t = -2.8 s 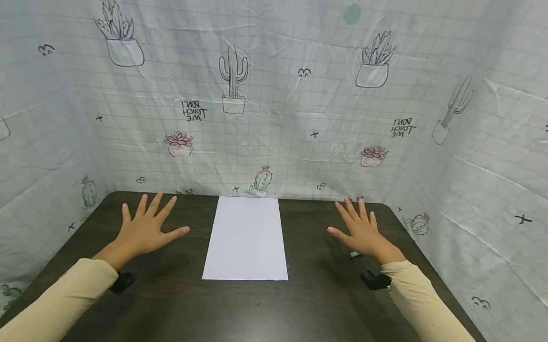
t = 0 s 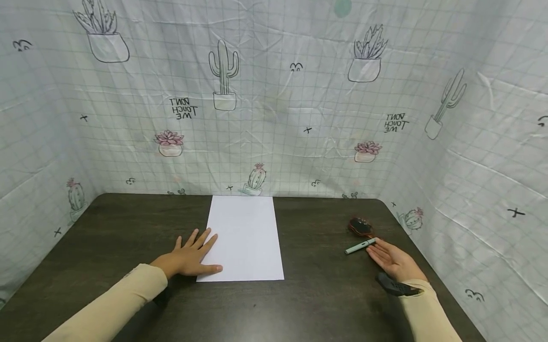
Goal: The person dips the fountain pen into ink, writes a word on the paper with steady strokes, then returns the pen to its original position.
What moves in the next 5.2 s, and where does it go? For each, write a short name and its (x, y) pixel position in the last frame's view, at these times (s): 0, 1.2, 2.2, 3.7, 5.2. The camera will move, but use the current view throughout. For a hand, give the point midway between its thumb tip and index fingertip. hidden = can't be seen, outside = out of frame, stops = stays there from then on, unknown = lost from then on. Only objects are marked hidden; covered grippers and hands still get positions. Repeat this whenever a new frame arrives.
pale green pen: (360, 246) (362, 248) (371, 238) (392, 224) (372, 220)
right hand: (382, 238) (377, 241) (379, 226) (379, 220) (368, 222)

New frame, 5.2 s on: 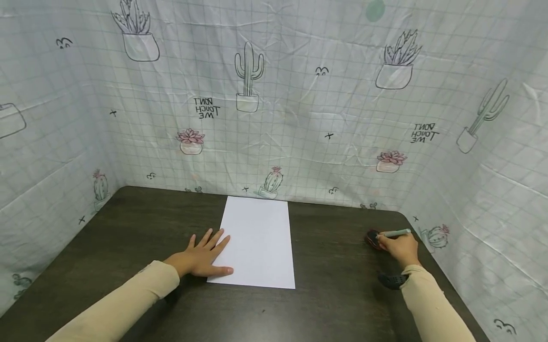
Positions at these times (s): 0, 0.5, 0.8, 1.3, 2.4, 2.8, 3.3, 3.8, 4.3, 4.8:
pale green pen: (394, 234) (399, 236) (400, 238) (393, 236) (393, 238) (399, 240) (378, 229) (312, 219) (280, 218) (264, 219)
right hand: (387, 234) (396, 239) (396, 243) (390, 238) (390, 239) (394, 240) (369, 226) (305, 220) (275, 219) (261, 222)

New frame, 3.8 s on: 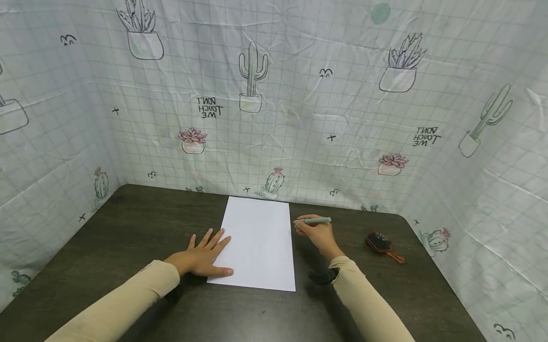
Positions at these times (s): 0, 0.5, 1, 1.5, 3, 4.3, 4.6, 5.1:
pale green pen: (313, 220) (281, 219) (265, 220) (262, 221) (278, 223) (286, 221) (282, 216) (275, 215)
right hand: (306, 221) (276, 220) (263, 222) (261, 223) (278, 226) (285, 225) (281, 218) (275, 215)

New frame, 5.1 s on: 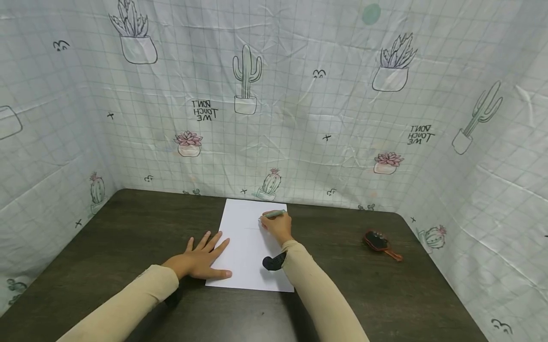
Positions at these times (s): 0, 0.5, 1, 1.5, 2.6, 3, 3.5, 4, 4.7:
pale green pen: (272, 216) (271, 215) (271, 216) (270, 219) (265, 231) (263, 235) (259, 239) (274, 228) (271, 229)
right hand: (272, 215) (271, 216) (271, 217) (271, 221) (267, 232) (264, 237) (258, 240) (271, 229) (270, 230)

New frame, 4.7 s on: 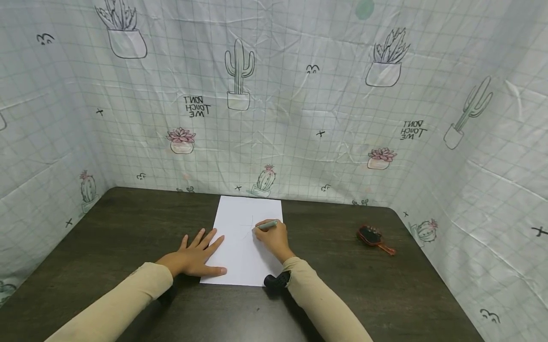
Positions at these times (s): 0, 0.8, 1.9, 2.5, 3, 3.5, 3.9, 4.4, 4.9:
pale green pen: (265, 226) (268, 229) (275, 234) (276, 236) (284, 229) (325, 217) (369, 223) (398, 242) (398, 240)
right hand: (265, 227) (268, 232) (275, 238) (276, 240) (279, 230) (317, 214) (359, 216) (395, 231) (401, 231)

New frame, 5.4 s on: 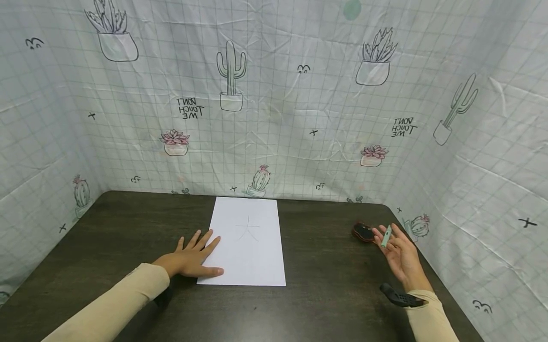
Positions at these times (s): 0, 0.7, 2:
pale green pen: (386, 237) (387, 249) (375, 254)
right hand: (397, 230) (392, 246) (385, 252)

